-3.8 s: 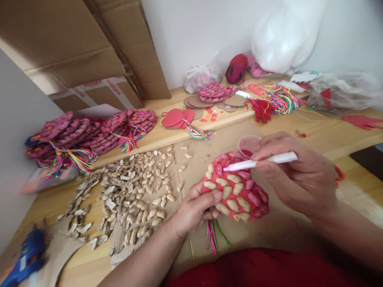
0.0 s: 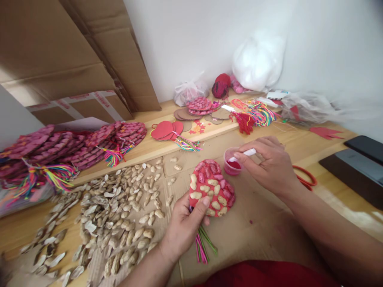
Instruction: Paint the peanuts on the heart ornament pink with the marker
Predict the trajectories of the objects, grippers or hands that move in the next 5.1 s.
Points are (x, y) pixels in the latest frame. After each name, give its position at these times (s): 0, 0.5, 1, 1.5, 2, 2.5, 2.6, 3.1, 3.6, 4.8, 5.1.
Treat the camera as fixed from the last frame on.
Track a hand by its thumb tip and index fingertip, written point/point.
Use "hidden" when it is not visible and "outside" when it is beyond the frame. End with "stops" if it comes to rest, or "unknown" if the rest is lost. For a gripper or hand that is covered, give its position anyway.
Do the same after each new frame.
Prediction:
white marker with pink tip: (243, 155) (253, 151) (241, 179) (238, 183) (238, 184) (238, 186) (237, 186) (239, 183) (238, 185) (231, 191) (232, 193)
left hand: (209, 197)/(210, 207) (209, 197)/(209, 205) (215, 198)/(210, 210) (215, 199)/(212, 210) (215, 201)/(213, 209) (215, 202)/(212, 209) (215, 202)/(211, 210) (215, 202)/(212, 210) (216, 202)/(213, 212) (210, 193)/(207, 211) (211, 193)/(208, 211)
right hand: (236, 154)/(239, 153) (250, 148)/(253, 147) (235, 181)/(233, 178) (232, 187)/(230, 182) (232, 187)/(231, 183) (230, 187)/(229, 184) (230, 187)/(229, 185) (231, 184)/(232, 184) (231, 188)/(232, 187) (225, 196)/(224, 192) (225, 199)/(224, 195)

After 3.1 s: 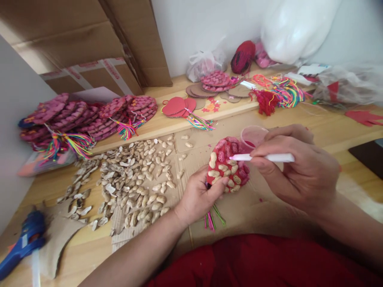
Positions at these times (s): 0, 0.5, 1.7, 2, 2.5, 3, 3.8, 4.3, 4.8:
white marker with pink tip: (262, 158) (260, 161) (249, 167) (250, 169) (247, 170) (251, 170) (255, 166) (255, 160) (261, 158)
left hand: (228, 178)/(223, 186) (230, 178)/(224, 187) (226, 168)/(219, 185) stops
right hand: (250, 159)/(253, 158) (250, 163)/(253, 162) (241, 172)/(242, 167) (240, 175)/(241, 170) (240, 176)/(239, 172) (241, 174)/(243, 173) (246, 170)/(246, 169) (249, 165)/(249, 163) (253, 160)/(252, 157)

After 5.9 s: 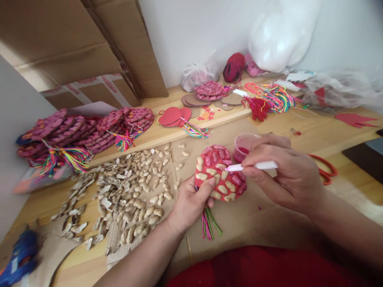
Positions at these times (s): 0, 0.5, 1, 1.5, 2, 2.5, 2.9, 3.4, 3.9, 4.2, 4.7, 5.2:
white marker with pink tip: (251, 166) (247, 167) (254, 166) (255, 163) (254, 164) (257, 164) (262, 162) (256, 165) (263, 165) (264, 166) (261, 165) (271, 160)
left hand: (219, 177)/(214, 192) (222, 179)/(214, 193) (222, 179)/(214, 195) (218, 179)/(213, 192) (214, 178)/(212, 191) (215, 179)/(211, 193) (218, 178)/(212, 195) (219, 180)/(213, 197) (220, 181)/(214, 196) (222, 181)/(214, 198) (220, 182)/(214, 198) (220, 184)/(215, 201)
right hand: (244, 169)/(245, 166) (242, 171)/(243, 168) (243, 172)/(245, 168) (249, 167)/(250, 165) (247, 168)/(246, 164) (249, 166)/(248, 164) (253, 164)/(254, 164) (252, 169)/(252, 166) (255, 168)/(255, 166) (253, 169)/(255, 167) (255, 168)/(254, 166) (262, 162)/(263, 163)

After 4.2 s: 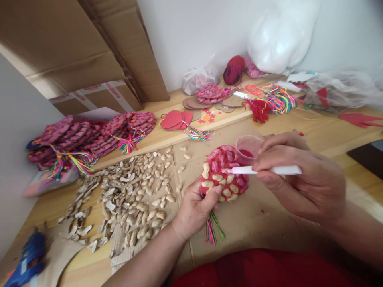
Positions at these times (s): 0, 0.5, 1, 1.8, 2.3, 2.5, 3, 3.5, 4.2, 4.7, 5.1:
white marker with pink tip: (264, 170) (261, 168) (271, 163) (280, 164) (279, 165) (277, 167) (276, 167) (295, 144) (260, 143) (260, 143) (271, 139)
left hand: (223, 184)/(216, 202) (221, 185)/(216, 202) (222, 187)/(217, 204) (222, 190)/(217, 207) (220, 188)/(218, 201) (220, 188)/(216, 202) (220, 187)/(218, 200) (214, 182)/(207, 198) (214, 181)/(207, 197) stops
right hand: (254, 172)/(255, 171) (256, 171)/(255, 169) (262, 165)/(263, 166) (271, 165)/(270, 167) (269, 165)/(270, 168) (265, 167)/(268, 169) (264, 170)/(266, 170) (282, 145)/(286, 146) (251, 142)/(255, 142) (250, 143)/(253, 142) (265, 136)/(267, 136)

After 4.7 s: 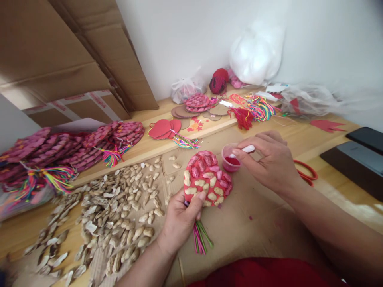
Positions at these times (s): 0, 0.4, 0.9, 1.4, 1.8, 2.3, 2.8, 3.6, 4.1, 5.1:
white marker with pink tip: (243, 151) (252, 147) (250, 169) (249, 169) (251, 171) (250, 172) (256, 171) (253, 177) (260, 173) (261, 174)
left hand: (203, 191)/(197, 207) (202, 190)/(197, 206) (206, 196)/(200, 211) (205, 195)/(200, 209) (205, 195)/(199, 211) (207, 196)/(204, 212) (207, 197)/(203, 212) (209, 199)/(204, 214) (207, 198)/(202, 214) (205, 196)/(200, 212)
right hand: (234, 151)/(237, 151) (247, 145)/(249, 145) (245, 171)/(244, 170) (243, 171)/(245, 172) (245, 173)/(245, 173) (243, 175)/(244, 175) (249, 175)/(249, 174) (246, 179)/(246, 180) (250, 175)/(251, 175) (252, 173)/(250, 174)

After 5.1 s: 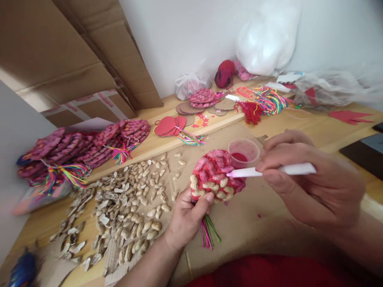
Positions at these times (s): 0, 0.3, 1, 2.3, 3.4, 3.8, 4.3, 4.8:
white marker with pink tip: (272, 171) (264, 172) (257, 172) (244, 177) (252, 147) stops
left hand: (211, 193)/(206, 209) (208, 192)/(205, 207) (206, 189)/(205, 205) (209, 186)/(207, 202) (213, 191)/(213, 198) (213, 191)/(212, 199) (213, 191)/(211, 201) (214, 192)/(212, 202)
right hand: (261, 170)/(259, 170) (257, 175)/(255, 177) (250, 176)/(249, 175) (239, 181)/(237, 177) (246, 145)/(249, 146) (247, 145)/(250, 147) (242, 148)/(243, 146) (245, 146)/(246, 146)

